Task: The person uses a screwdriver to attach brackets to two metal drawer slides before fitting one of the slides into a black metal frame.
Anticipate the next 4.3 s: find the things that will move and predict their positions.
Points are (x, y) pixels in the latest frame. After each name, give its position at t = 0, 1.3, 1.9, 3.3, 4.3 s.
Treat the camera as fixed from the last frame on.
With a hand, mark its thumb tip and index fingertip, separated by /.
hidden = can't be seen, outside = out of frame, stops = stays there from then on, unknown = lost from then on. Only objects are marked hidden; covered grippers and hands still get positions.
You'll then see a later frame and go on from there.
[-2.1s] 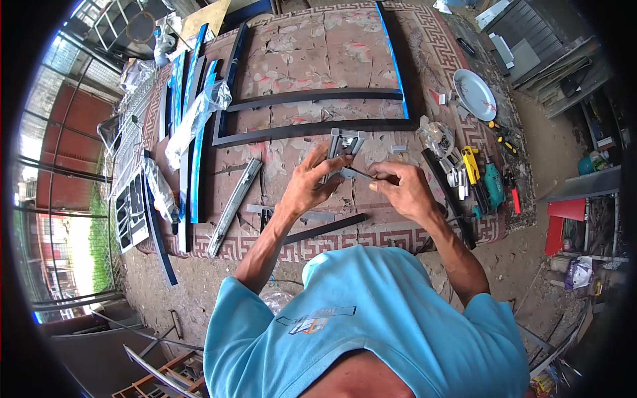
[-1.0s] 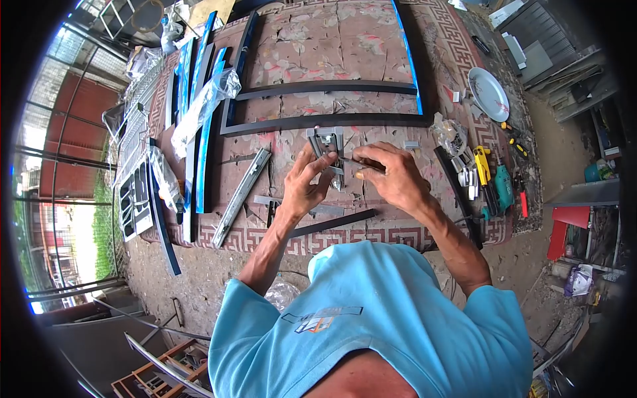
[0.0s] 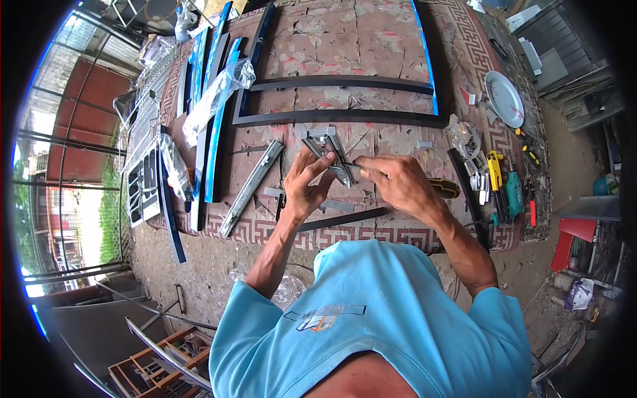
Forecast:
metal drawer slide: (328, 155) (354, 139) (371, 146) (339, 144) (378, 140)
yellow and black long screwdriver: (413, 180) (416, 198) stops
small metal angle bracket: (336, 170) (361, 158) (367, 171) (335, 182) (324, 180)
left hand: (333, 171)/(333, 153) (353, 168)/(352, 146) (366, 179)/(355, 166) (330, 187)/(334, 167) (319, 176)/(323, 166)
right hand: (365, 174)/(362, 163) (367, 153)/(359, 151) (372, 163)/(366, 167) (363, 172)/(355, 160) (377, 145)/(379, 161)

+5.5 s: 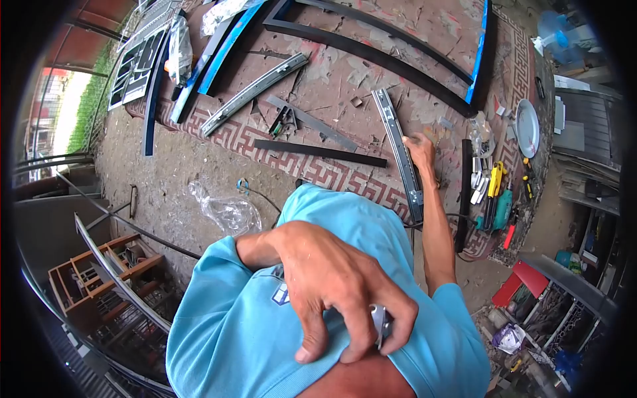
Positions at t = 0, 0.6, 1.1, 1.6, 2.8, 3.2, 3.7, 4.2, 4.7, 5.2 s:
metal drawer slide: (400, 154) (393, 134) (397, 142) (397, 142) (397, 142) (397, 142) (400, 152) (394, 156) (385, 141) (390, 138)
yellow and black long screwdriver: (421, 165) (421, 165) (421, 165) (421, 165) (421, 165) (421, 165) (421, 165) (419, 168) (469, 194) (459, 201)
long clear plastic bag: (229, 10) (229, 10) (229, 10) (229, 10) (236, 4) (223, 6) (246, 18) stops
small metal angle bracket: (379, 321) (204, 161) (250, 98) (260, 48) hidden hidden hidden hidden hidden hidden
left hand: (299, 369)/(338, 353) (180, 193)/(210, 180) (251, 89)/(263, 92) (238, 38)/(253, 37) outside (209, 6)/outside (355, 125)/(357, 118) (393, 166)/(413, 152) (391, 143)/(402, 136) (400, 148)/(404, 141)
right hand: (406, 140)/(416, 136) (360, 150)/(362, 147) (243, 90)/(243, 84) (277, 45)/(268, 46) outside (229, 52)/(231, 46) (407, 199)/(409, 196) (428, 182)/(429, 169) (470, 215)/(473, 202) (462, 215)/(466, 208)

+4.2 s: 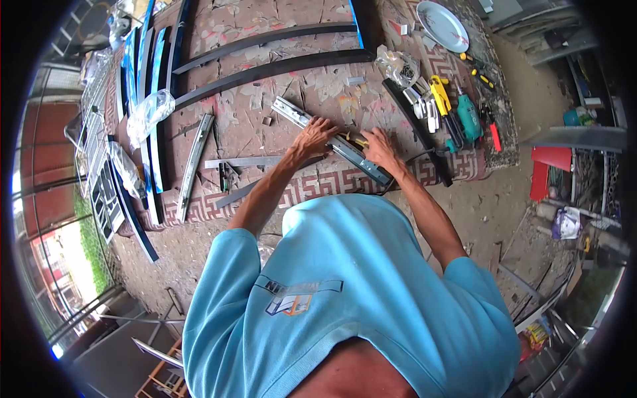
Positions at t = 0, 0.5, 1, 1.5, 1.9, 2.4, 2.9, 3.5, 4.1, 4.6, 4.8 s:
metal drawer slide: (331, 140) (314, 134) (317, 129) (317, 137) (318, 138) (320, 137) (320, 136) (322, 133) (344, 131) (350, 121) (346, 121)
yellow and black long screwdriver: (352, 138) (408, 132) (397, 148) (365, 186) (361, 190) (359, 180) (368, 165) (362, 169) (369, 175) (373, 163) (376, 142)
left hand: (330, 152)/(339, 128) (315, 134)/(319, 122) (324, 134)/(324, 125) (344, 147)/(355, 133) (346, 146)/(355, 133) (347, 139)/(354, 126) (348, 137)/(348, 123) (346, 132)/(346, 121) (344, 131)/(347, 119) (350, 133)/(352, 117) (347, 130)/(354, 116)
right hand: (370, 145)/(364, 132) (423, 149)/(422, 134) (407, 158)/(412, 147) (371, 197)/(373, 195) (367, 202)/(362, 201) (370, 193)/(359, 189) (362, 174)/(373, 180) (371, 174)/(359, 172) (365, 187)/(375, 179) (388, 158)/(384, 164) (384, 136)/(398, 136)

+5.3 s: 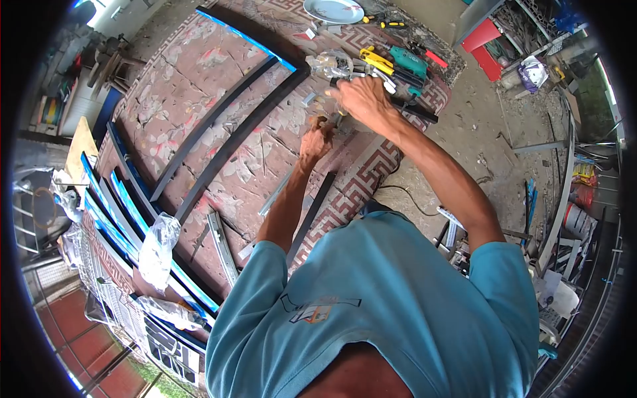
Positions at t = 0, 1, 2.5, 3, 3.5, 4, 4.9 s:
metal drawer slide: (304, 164) (301, 159) (305, 164) (302, 169) (302, 169) (302, 173) (316, 220)
yellow and black long screwdriver: (343, 111) (320, 90) (343, 110) stops
left hand: (333, 131)/(335, 124) (330, 129)/(322, 117) (338, 137)/(339, 136) (343, 137)/(342, 134) (335, 136)/(333, 138) (346, 145)/(350, 155) (347, 228)/(345, 225)
right hand: (332, 100)/(348, 96) (323, 92)/(316, 91) (352, 121)/(338, 120) (350, 124)/(338, 121) (350, 129)/(336, 121) (352, 146)/(335, 140) (343, 214)/(336, 214)

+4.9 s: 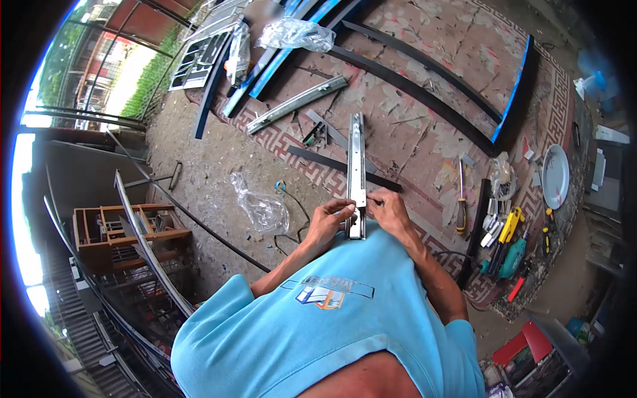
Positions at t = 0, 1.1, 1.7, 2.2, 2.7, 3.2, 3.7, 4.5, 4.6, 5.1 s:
metal drawer slide: (356, 176) (358, 187) (379, 110) (388, 74) (385, 78) (374, 67) (370, 86) (385, 92) stops
yellow and black long screwdriver: (462, 200) (462, 200) (462, 200) (462, 200) (462, 200) (462, 200) (460, 201) (440, 161) (437, 159) (431, 156)
left hand: (352, 206)/(354, 204) (350, 189)/(354, 192) (386, 100)/(382, 109) (386, 60)/(390, 58) (385, 61)/(392, 64) (396, 74)/(388, 67) (377, 81)/(374, 72) (392, 90)/(390, 76) stops
right hand: (364, 202)/(364, 195) (368, 194)/(368, 181) (398, 106)/(405, 106) (400, 60)/(408, 55) (396, 64)/(407, 62) (390, 96)/(396, 84) (445, 220)/(463, 213) (464, 201)/(462, 183) (461, 196)/(460, 180) (461, 187)/(450, 175)

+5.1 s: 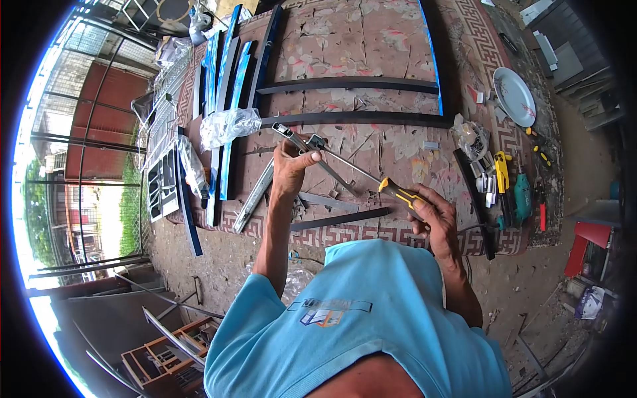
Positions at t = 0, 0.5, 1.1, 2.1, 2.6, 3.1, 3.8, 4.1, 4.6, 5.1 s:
metal drawer slide: (313, 157) (364, 148) (351, 140) (351, 150) (344, 152) (339, 156) (337, 163) (347, 167) (342, 168) (356, 157)
yellow and black long screwdriver: (383, 184) (430, 189) (421, 178) (393, 156) (382, 157) (361, 167) (364, 185) (372, 185) (378, 180) (384, 176)
left hand: (318, 157)/(312, 142) (386, 162)/(372, 146) (376, 149)/(361, 139) (372, 159)/(357, 140) (364, 169)/(361, 137) (358, 164)/(344, 129) (351, 166)/(338, 150) (355, 168)/(344, 153) (353, 161)/(342, 154) (369, 166)/(359, 149)
right hand: (422, 198)/(408, 190) (415, 189)/(410, 180) (389, 164)/(394, 171) (387, 166)/(390, 153) (375, 164)/(379, 153) (351, 140)/(352, 148) (346, 149)/(343, 152) (349, 147)/(350, 154) (349, 148)/(348, 157) (365, 145)/(359, 153)

